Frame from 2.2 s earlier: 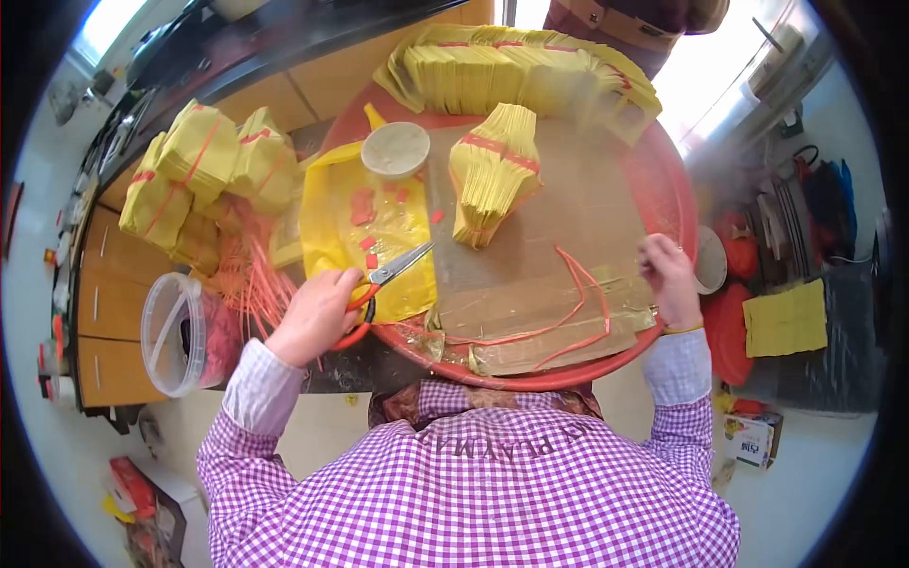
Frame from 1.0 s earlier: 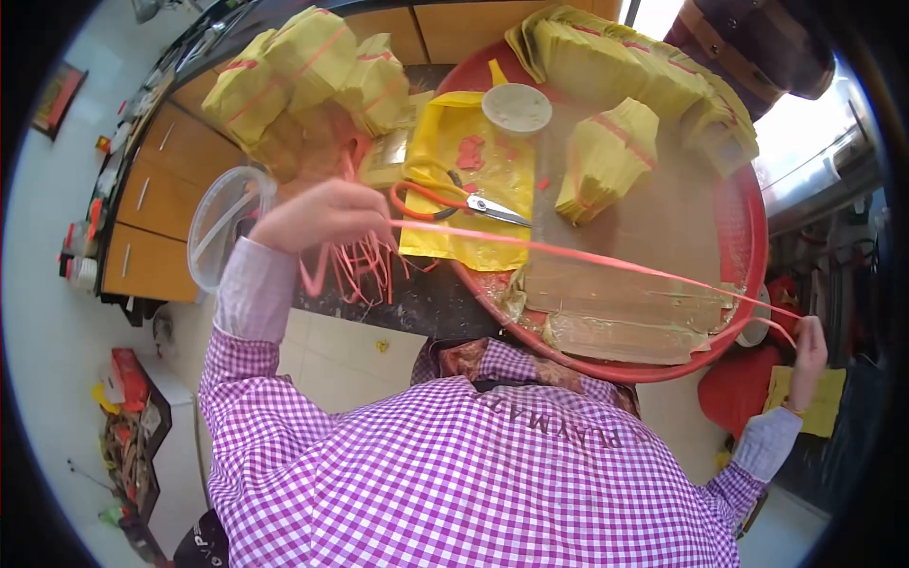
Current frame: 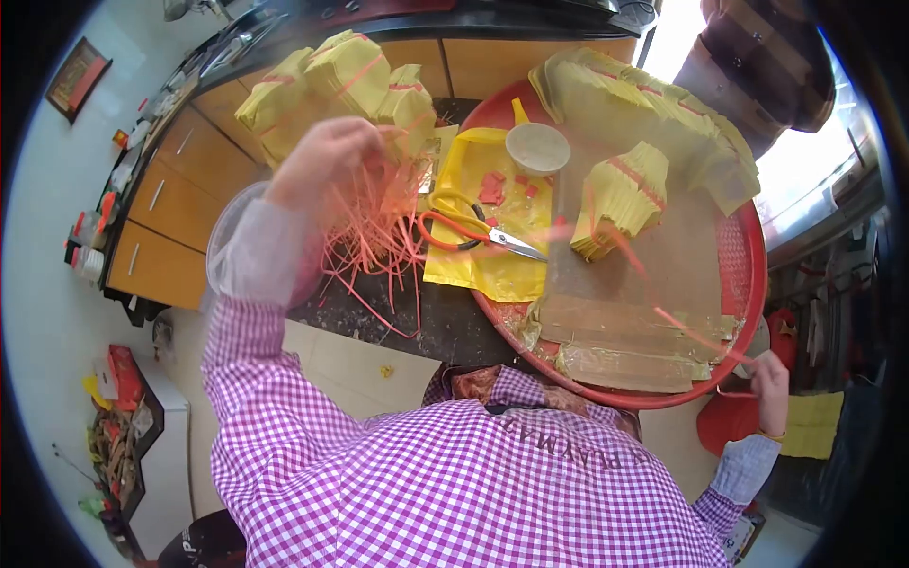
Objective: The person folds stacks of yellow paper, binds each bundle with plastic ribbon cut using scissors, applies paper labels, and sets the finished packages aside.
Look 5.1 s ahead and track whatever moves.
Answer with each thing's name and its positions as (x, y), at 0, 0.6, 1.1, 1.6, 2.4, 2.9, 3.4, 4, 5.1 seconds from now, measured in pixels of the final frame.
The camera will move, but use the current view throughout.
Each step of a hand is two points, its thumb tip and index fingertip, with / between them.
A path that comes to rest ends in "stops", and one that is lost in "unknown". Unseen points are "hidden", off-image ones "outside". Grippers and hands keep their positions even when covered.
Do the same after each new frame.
orange and yellow handled scissors: (484, 236) (484, 236) (496, 232) (584, 327) (591, 315) (437, 178) (539, 245) (526, 255) (517, 241)
long pink plastic ribbon: (632, 260) (578, 304) (607, 308) (623, 307) (619, 310) (621, 327) (588, 351) (588, 351) (644, 335)
small knotted pink ribbon scrap: hidden hidden (643, 254) (666, 276) (619, 271) (619, 271) (619, 271) (657, 274) hidden
left hand: (369, 137)/(380, 146) (542, 279)/(536, 277) (458, 222)/(484, 199) (557, 346)/(546, 357) (576, 332)/(558, 331) (437, 208)/(433, 206) (529, 267)/(510, 256) (496, 270)/(498, 249) (588, 368)/(591, 349)
right hand: (747, 372)/(742, 373) (614, 313)/(605, 323) (652, 310)/(643, 311) (661, 330)/(655, 331) (656, 326)/(649, 326) (387, 332)/(380, 333) (641, 282)/(634, 280) (652, 282)/(657, 280) (712, 393)/(705, 392)

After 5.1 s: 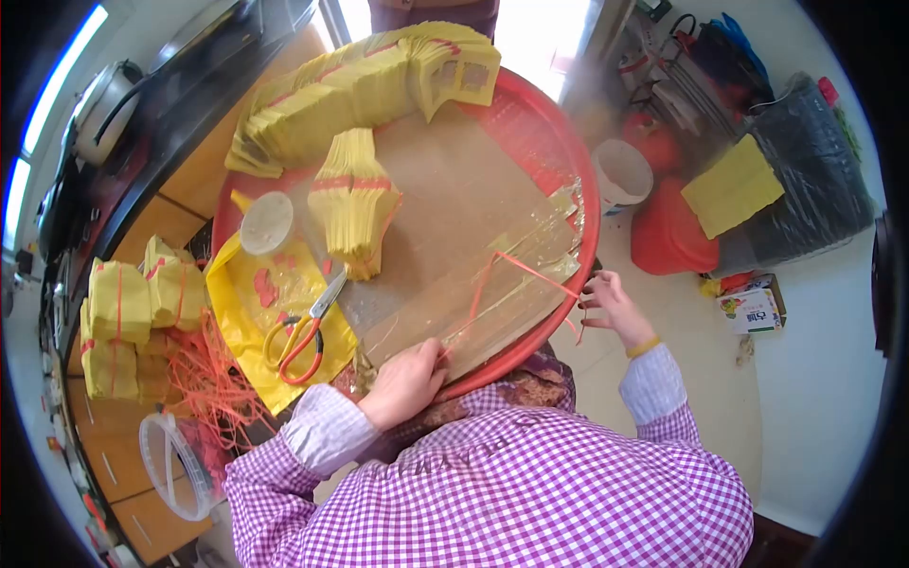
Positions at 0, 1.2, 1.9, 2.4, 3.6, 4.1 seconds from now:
orange and yellow handled scissors: (311, 321) (311, 321) (311, 321) (311, 321) (311, 321) (324, 287)
tied bundle of yellow paper: (354, 200) (354, 189) (194, 252) (180, 187) (225, 186) (221, 188)
long pink plastic ribbon: (483, 284) (433, 400) (433, 400) (433, 400) (433, 400) hidden
left hand: (440, 370)/(431, 352) (373, 239)/(307, 196) (189, 315)/(157, 284) (169, 220)/(147, 210) (229, 213)/(201, 201) (357, 322)/(338, 271)
right hand: (591, 280)/(589, 278) (527, 347)/(516, 325) (488, 328)/(466, 305) (512, 289)/(495, 268) (480, 130)/(471, 111) (454, 54)/(434, 33)

